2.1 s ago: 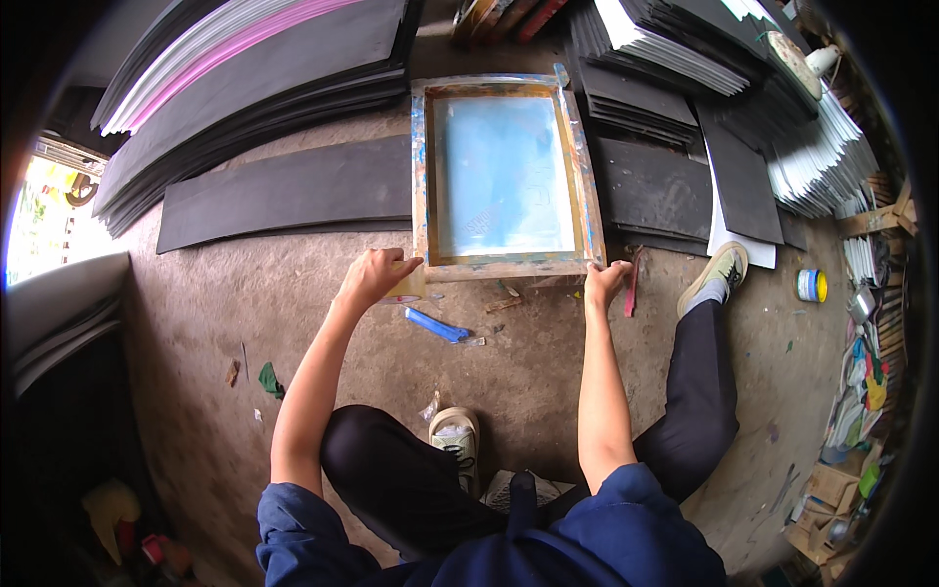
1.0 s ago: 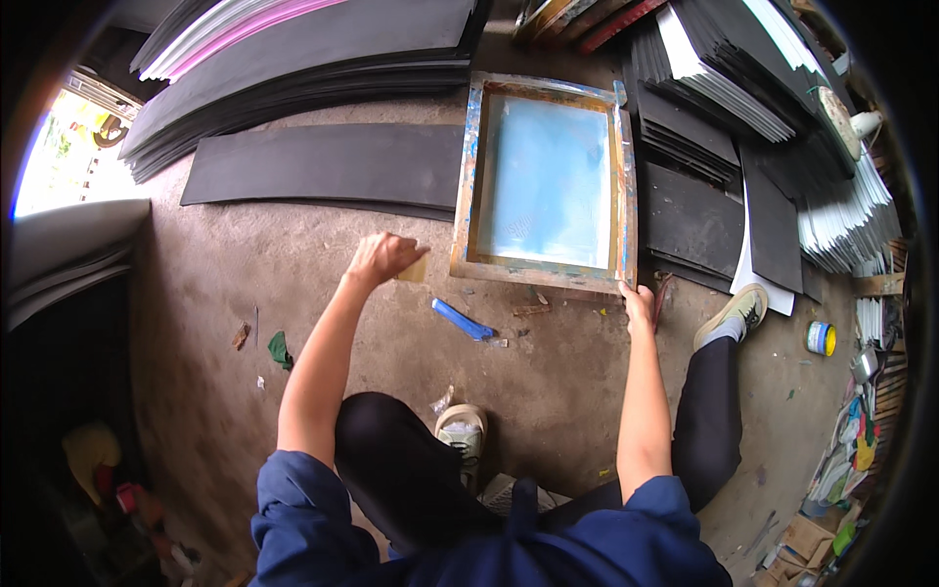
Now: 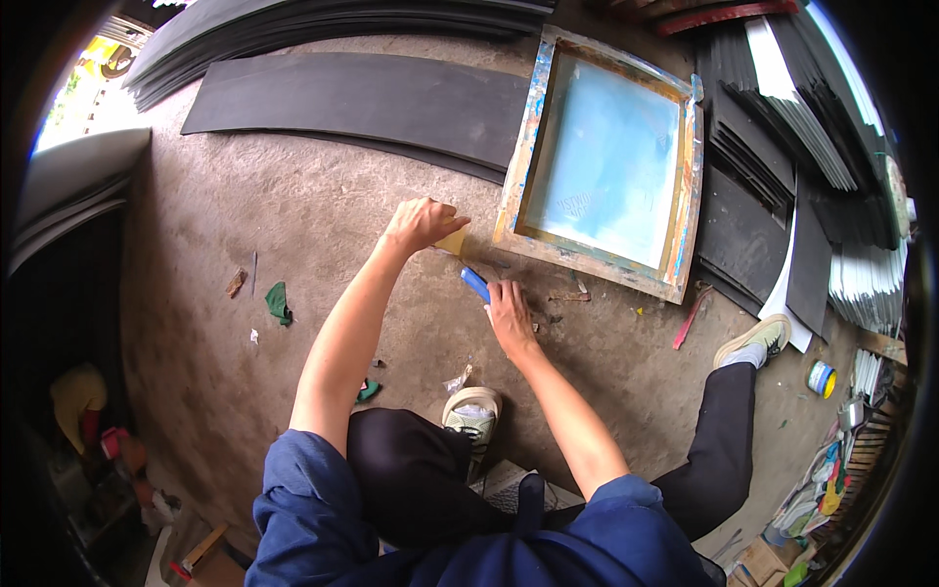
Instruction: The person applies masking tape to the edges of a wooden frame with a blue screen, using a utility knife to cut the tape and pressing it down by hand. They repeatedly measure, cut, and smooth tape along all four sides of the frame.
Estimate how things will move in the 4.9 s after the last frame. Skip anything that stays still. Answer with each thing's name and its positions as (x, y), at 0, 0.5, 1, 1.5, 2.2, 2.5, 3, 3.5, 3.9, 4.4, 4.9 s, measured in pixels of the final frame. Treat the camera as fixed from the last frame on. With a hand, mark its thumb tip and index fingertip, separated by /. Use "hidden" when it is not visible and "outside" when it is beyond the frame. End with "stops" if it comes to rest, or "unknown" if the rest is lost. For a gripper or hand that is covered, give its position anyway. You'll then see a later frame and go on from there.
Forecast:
roll of yellowish clear tape: (448, 239) (440, 240) (435, 230) (442, 233) (455, 236) (454, 237) (458, 237) (457, 238) (454, 236) (449, 240) (413, 225)
blue utility knife: (480, 288) (612, 334) (665, 317) (669, 315) (664, 312) (671, 311) (507, 284) (502, 278) (529, 264) (534, 231) (463, 260)
left hand: (465, 221)/(442, 225) (460, 219)/(437, 224) (453, 211)/(429, 218) (465, 214)/(442, 219) (498, 235)/(460, 217) (502, 239)/(484, 223) (503, 239)/(489, 223) (503, 241)/(489, 225) (503, 233)/(483, 223) (468, 209)/(449, 217) (433, 252)/(423, 228)
right hand: (487, 307)/(490, 286) (605, 321)/(606, 325) (651, 291)/(659, 304) (657, 290)/(659, 304) (660, 281)/(654, 302) (668, 295)/(660, 303) (503, 275)/(519, 269) (498, 271)/(512, 271) (516, 262)/(533, 263) (509, 251)/(540, 222) (460, 269)/(476, 250)

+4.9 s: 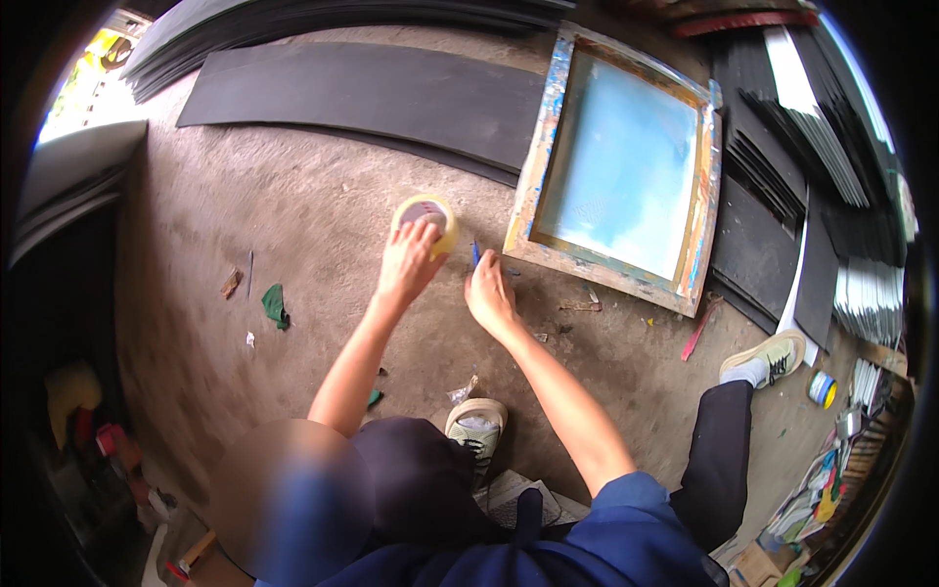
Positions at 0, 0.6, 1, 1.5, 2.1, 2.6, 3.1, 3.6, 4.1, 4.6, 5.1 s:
roll of yellowish clear tape: (424, 226) (436, 242) stops
blue utility knife: (477, 266) (483, 295) stops
strip of clear tape: hidden (488, 238) (665, 227) (641, 260) (610, 269) (628, 272) (632, 274) (636, 276) (667, 294) (775, 328) (784, 330)
left hand: (445, 255)/(435, 230) (435, 243)/(428, 229) (482, 206)/(473, 194) (503, 225)/(498, 211) (515, 234)/(507, 240) (553, 261)/(556, 251) (553, 261)/(554, 249) (550, 265)/(559, 252) (572, 270)/(568, 259) (665, 323)/(660, 289) (672, 294)/(642, 271)
right hand: (473, 274)/(490, 255) (539, 264)/(550, 249) (790, 264)/(792, 256) (738, 295)/(742, 290) (705, 293)/(703, 283) (692, 288)/(695, 282) (699, 291)/(702, 285) (703, 297)/(706, 291) (741, 305)/(745, 300) (835, 335)/(839, 330) (843, 341)/(844, 333)

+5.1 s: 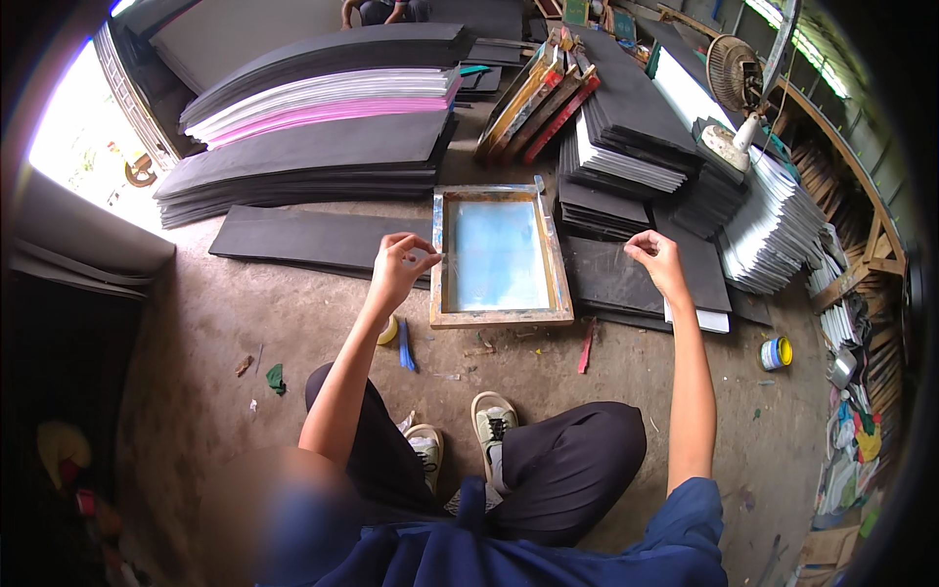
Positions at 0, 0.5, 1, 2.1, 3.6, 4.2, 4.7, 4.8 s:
strip of clear tape: (534, 257) (512, 279) (502, 313) (503, 319) (505, 324) (503, 319) stops
left hand: (435, 254)/(426, 254) (439, 277)/(434, 277) (443, 309)/(439, 306) (445, 316)/(445, 314) (445, 320)/(447, 314) (458, 312)/(461, 305) (465, 342)/(485, 297) (458, 341)/(480, 296)
right hand: (627, 249)/(628, 246) (587, 265)/(590, 266) (565, 297)/(568, 297) (562, 311)/(560, 309) (567, 321)/(563, 315) (542, 313)/(542, 307) (501, 338)/(494, 320) (516, 339)/(509, 321)

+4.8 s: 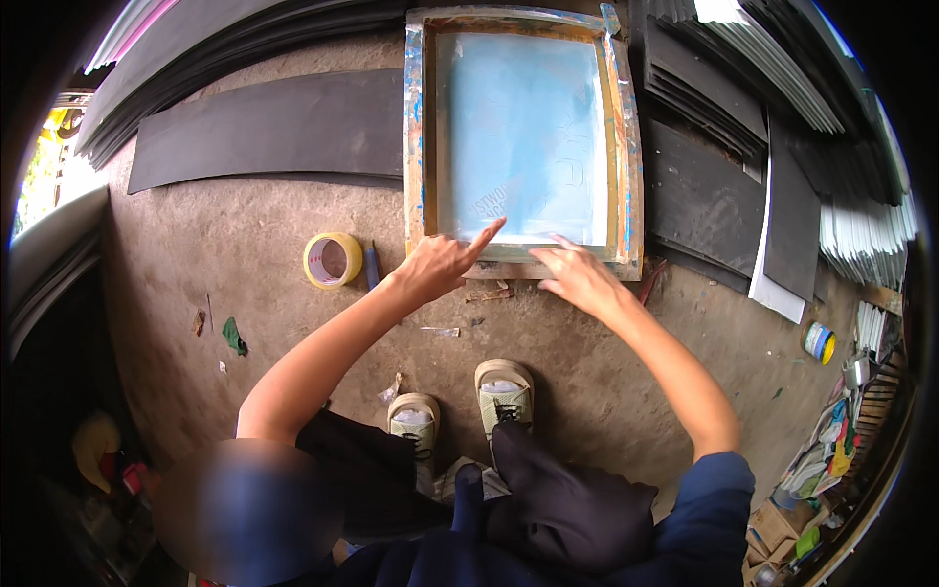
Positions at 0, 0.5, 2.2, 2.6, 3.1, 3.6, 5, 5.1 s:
left hand: (458, 283)/(496, 217) (436, 276)/(470, 233) (411, 267)/(426, 257) (396, 267)/(418, 243) (495, 295)/(485, 244) (469, 271)/(412, 244) (606, 267)/(604, 253) (614, 267)/(609, 255)
right hand: (549, 286)/(540, 253) (616, 282)/(610, 256) (631, 275)/(624, 263) (627, 277)/(617, 259) (508, 287)/(512, 246) (588, 280)/(616, 250) (621, 257)/(633, 238) (622, 258)/(634, 239)

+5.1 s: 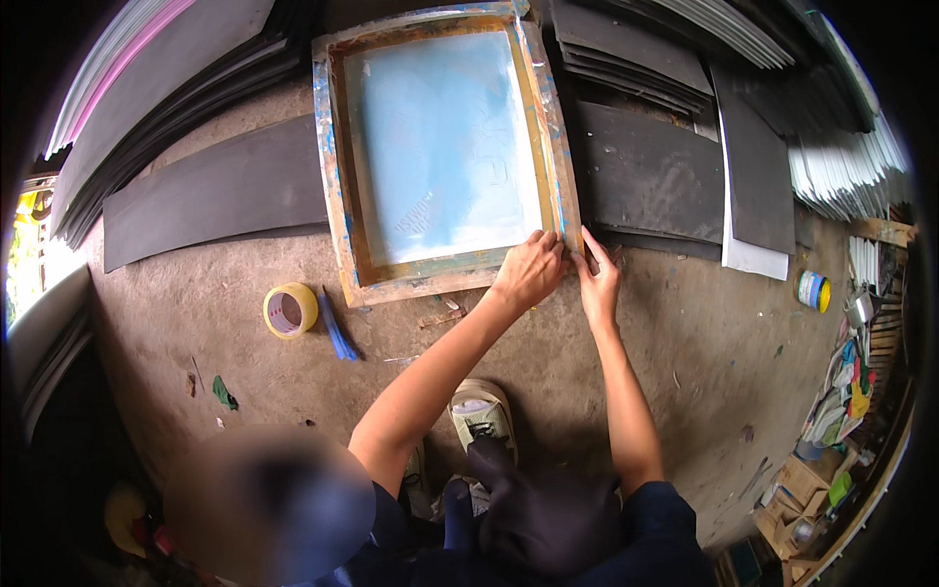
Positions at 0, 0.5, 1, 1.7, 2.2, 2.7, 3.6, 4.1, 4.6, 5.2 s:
wooden frame with blue screen: (445, 150) (445, 150) (445, 150) (445, 150) (445, 150) (445, 150) (453, 160) (490, 230) (535, 28) outside
left hand: (562, 264)/(556, 253) (562, 275)/(555, 253) (570, 260)/(549, 249) (382, 283)/(373, 278) (364, 282)/(354, 265) (363, 278)/(357, 265) (371, 257)/(359, 263) (295, 341)/(319, 337) (374, 389)/(404, 349) (131, 376)/(169, 345)
right hand: (571, 253)/(580, 229) (573, 251)/(581, 228) (571, 251)/(579, 229) (570, 247)/(571, 226) (413, 282)/(414, 276) (382, 295)/(380, 285) (406, 315)/(387, 301) (348, 473)/(297, 450) outside (723, 300)/(718, 257)

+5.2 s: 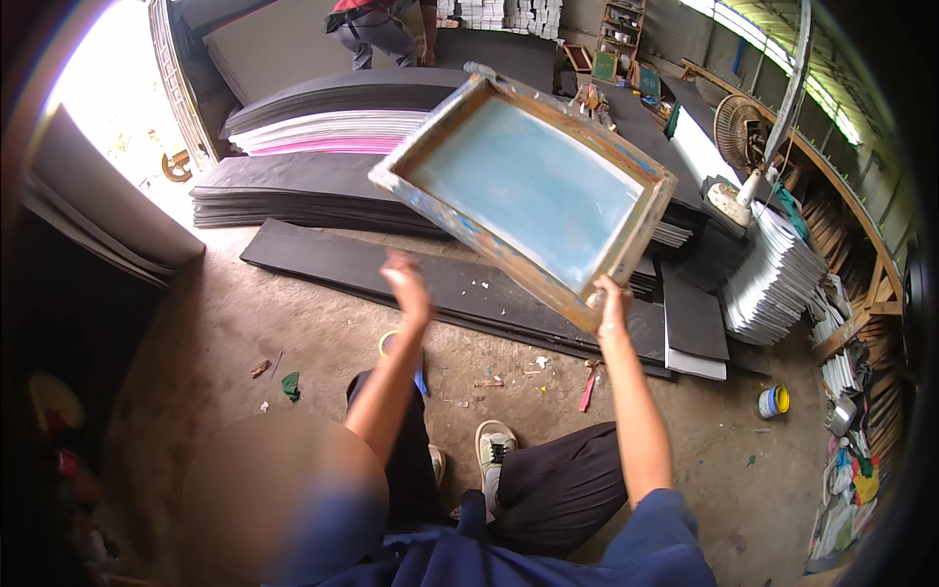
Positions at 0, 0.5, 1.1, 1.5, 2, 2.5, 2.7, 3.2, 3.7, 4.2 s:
wooden frame with blue screen: (525, 188) (532, 304) (499, 313) (496, 306) stops
roll of yellowish clear tape: (392, 345) (392, 345) (392, 345) (392, 345) (400, 358) (422, 285) (442, 256) (455, 275) (444, 283) (435, 292)
left hand: (412, 257)/(422, 270) (445, 312)/(436, 306) (419, 339)/(414, 338) (418, 331)/(408, 324) (402, 376)/(404, 369) (394, 290)/(410, 279) (404, 249)/(430, 244) (453, 300)/(451, 253) (433, 293)/(433, 267) (425, 297)/(430, 277)
right hand: (607, 282)/(608, 281) (621, 366)/(623, 358) (576, 341)/(588, 324) (569, 333)/(579, 310) (445, 358)/(434, 336) (441, 301)/(441, 250) (456, 269)/(463, 243) (469, 294)/(474, 258) (463, 298)/(461, 265) (456, 307)/(450, 274)

